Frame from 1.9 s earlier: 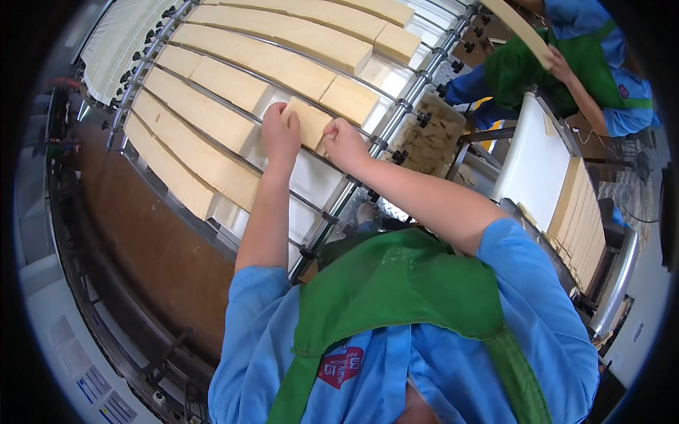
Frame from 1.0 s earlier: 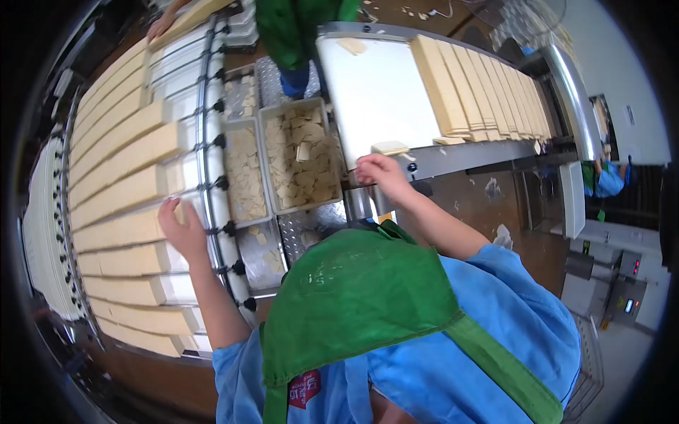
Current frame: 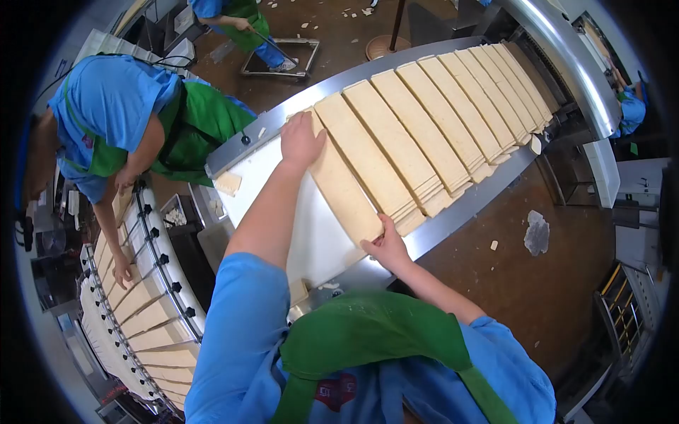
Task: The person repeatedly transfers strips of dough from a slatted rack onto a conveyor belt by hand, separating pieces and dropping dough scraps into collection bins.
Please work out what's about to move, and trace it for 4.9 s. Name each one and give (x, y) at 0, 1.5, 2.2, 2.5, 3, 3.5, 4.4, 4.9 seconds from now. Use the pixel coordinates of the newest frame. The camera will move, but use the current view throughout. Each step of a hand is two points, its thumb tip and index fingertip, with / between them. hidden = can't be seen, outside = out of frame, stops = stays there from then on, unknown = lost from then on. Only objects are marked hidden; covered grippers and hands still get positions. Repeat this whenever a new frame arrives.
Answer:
long sliced dough strip: (342, 185) (235, 386) (215, 413) (216, 410) (201, 410) (201, 410) hidden hidden
dough end scrap: hidden (271, 366) (246, 391) (250, 389) (248, 333) hidden hidden hidden
short block of sliced dough: hidden hidden hidden (232, 403) (210, 399) (190, 384) hidden hidden
long sliced dough strip: hidden hidden hidden hidden hidden (350, 173) (350, 173) (356, 188)
left hand: (322, 131)/(310, 112) (205, 389)/(205, 386) (228, 409)/(213, 407) (241, 404)/(226, 402) (215, 400)/(204, 400) (206, 382)/(197, 382) (276, 300)/(273, 291) (333, 133)/(317, 116)
right hand: (363, 243)/(381, 216) (270, 381)/(250, 369) (243, 403)/(230, 392) (248, 400)/(233, 390) (265, 340)/(259, 323) (298, 344)/(294, 335) (385, 236)/(400, 216) (384, 243)/(396, 221)

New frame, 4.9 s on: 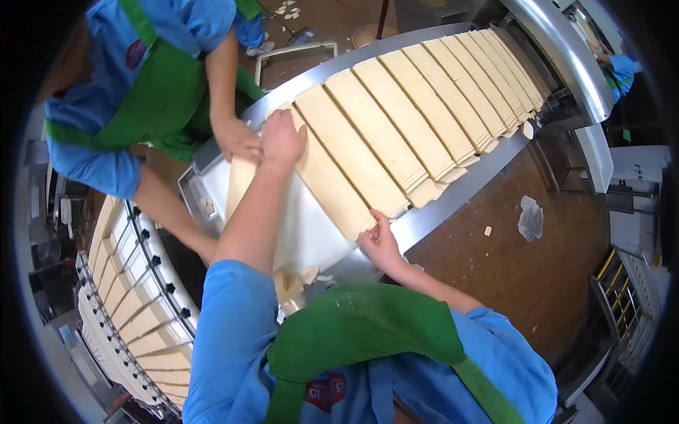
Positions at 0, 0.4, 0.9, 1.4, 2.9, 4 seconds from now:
long sliced dough strip: (331, 182) (313, 202) (276, 244) (222, 365) (236, 414) (236, 414)
dough end scrap: hidden hidden hidden (244, 359) (262, 421) hidden
left hand: (305, 129)/(289, 113) (277, 150)/(252, 135) (229, 249)/(214, 252) (186, 380)/(187, 376) (245, 422)/(241, 423) (233, 344)/(231, 341)
right hand: (361, 235)/(373, 212) (346, 249)/(354, 223) (333, 252)/(322, 218) (245, 364)/(230, 349) (260, 419)/(261, 418) (354, 243)/(369, 220)

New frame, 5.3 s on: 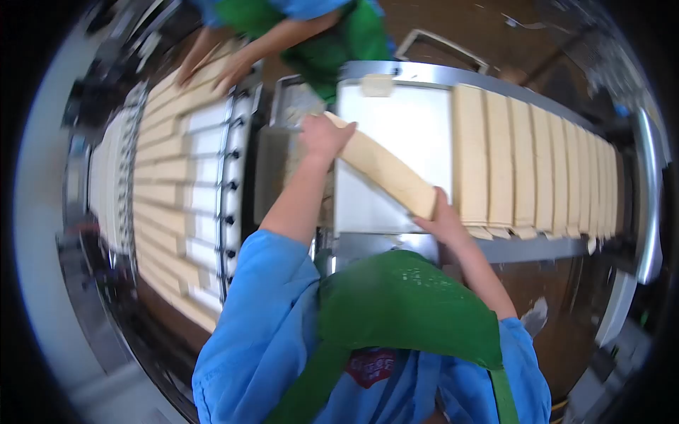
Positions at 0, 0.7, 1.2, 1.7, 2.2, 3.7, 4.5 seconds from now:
long sliced dough strip: (386, 170) (255, 201) (216, 196) (183, 203) (166, 205) hidden hidden
short block of sliced dough: hidden hidden hidden (209, 203) (194, 219) hidden hidden
long sliced dough strip: hidden hidden hidden hidden hidden (440, 154) (379, 168)
left hand: (352, 128)/(322, 120) (197, 188)/(202, 184) (187, 185)/(188, 186) (199, 205)/(197, 197) (203, 227)/(183, 216) (411, 131)/(414, 118) (346, 123)/(319, 114)
right hand: (416, 220)/(436, 187) (301, 211)/(303, 184) (227, 207)/(226, 190) (220, 205)/(219, 201) (210, 234)/(203, 226) (435, 221)/(455, 210) (419, 221)/(434, 189)

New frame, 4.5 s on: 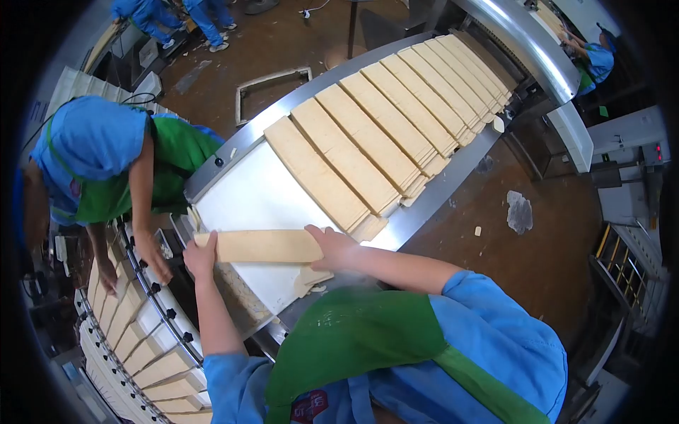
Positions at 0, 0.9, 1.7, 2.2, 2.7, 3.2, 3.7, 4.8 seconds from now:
long sliced dough strip: (265, 246) (229, 359) (215, 387) (200, 397) (200, 397) hidden hidden hidden
dough end scrap: hidden hidden (191, 416) (196, 419) (222, 323) hidden hidden hidden
long sliced dough strip: hidden hidden hidden (306, 195) (306, 195) (306, 195) (308, 198) (227, 374)
left hand: (216, 234)/(196, 242) (185, 394)/(186, 390) (194, 420)/(189, 417) (190, 422)/(191, 414) (208, 333)/(217, 327) (252, 239)/(256, 235) (283, 149)/(262, 137) (188, 384)/(193, 381)
right hand: (317, 265)/(310, 230) (264, 370)/(236, 349) (229, 402)/(223, 397) (234, 391)/(228, 386) (313, 297)/(311, 291) (344, 243)/(354, 219) (339, 250)/(349, 224) (268, 358)/(250, 337)

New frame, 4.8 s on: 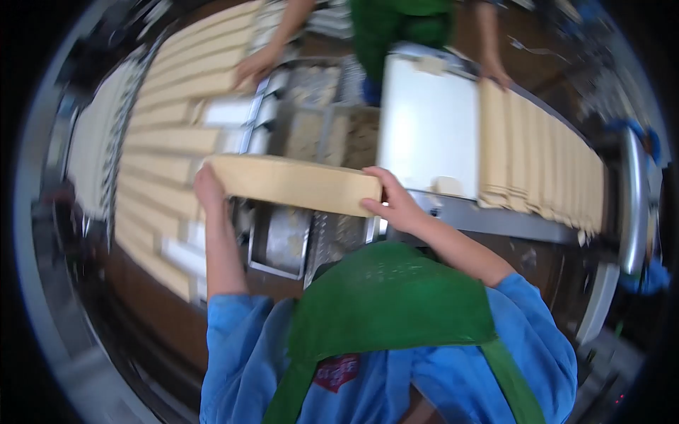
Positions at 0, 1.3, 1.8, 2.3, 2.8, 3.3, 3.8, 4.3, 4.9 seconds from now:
long sliced dough strip: (292, 183) (169, 267) (163, 256) hidden hidden hidden hidden hidden hidden
dough end scrap: hidden (155, 256) (271, 203) hidden hidden hidden hidden hidden hidden
dough end scrap: hidden (211, 268) (311, 191) hidden hidden hidden hidden hidden hidden
long sliced dough strip: hidden hidden (487, 142) (487, 142) (487, 135) (467, 143) (406, 146) (297, 126) (235, 176)
left hand: (207, 164)/(212, 167) (153, 263)/(152, 261) (244, 214)/(252, 202) (383, 162)/(386, 163) (478, 108)/(480, 97) (473, 98)/(465, 73) (375, 114)/(354, 105) (221, 107)/(229, 112) (182, 171)/(186, 169)
right hand: (364, 204)/(366, 172) (211, 272)/(207, 256) (338, 227)/(338, 215) (488, 202)/(498, 198) (476, 195)/(491, 188) (467, 194)/(478, 183) (446, 186)/(461, 158) (347, 143)/(360, 114) (253, 181)/(253, 161)

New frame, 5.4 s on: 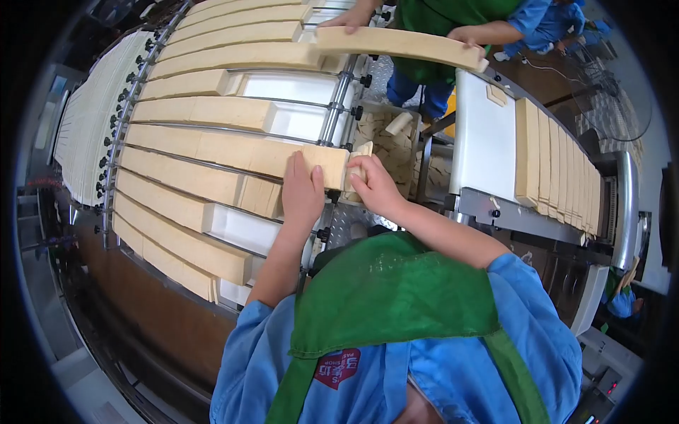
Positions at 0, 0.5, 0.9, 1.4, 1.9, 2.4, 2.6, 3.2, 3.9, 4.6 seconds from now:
long sliced dough strip: (274, 158) (236, 153) (236, 153) (236, 153) hidden hidden hidden hidden hidden hidden
short block of sliced dough: (327, 167) (299, 119) (283, 114) (283, 114) hidden hidden hidden hidden hidden hidden
dough end scrap: (360, 161) (327, 112) (314, 117) hidden hidden hidden hidden hidden hidden hidden
long sliced dough strip: (526, 151) (526, 151) (526, 151) (526, 151) (493, 142) (479, 152) (467, 146) (426, 160) (293, 240) (250, 227)
dough end scrap: hidden hidden hidden hidden hidden hidden hidden hidden (364, 278) (341, 243)
left hand: (318, 170)/(298, 153) (286, 115)/(282, 108) (310, 156)/(298, 138) (344, 147)/(337, 132) (511, 134)/(512, 125) (519, 113)/(515, 92) (497, 101)/(480, 79) (401, 112)/(393, 115) (223, 227)/(222, 217) (299, 266)/(292, 254)
right hand: (354, 178)/(352, 166) (321, 129)/(322, 114) (311, 126)/(310, 116) (477, 185)/(474, 179) (515, 193)/(521, 188) (515, 195)/(515, 182) (516, 191)/(519, 175) (497, 198)/(506, 167) (366, 283)/(360, 268) (344, 249)/(339, 231)

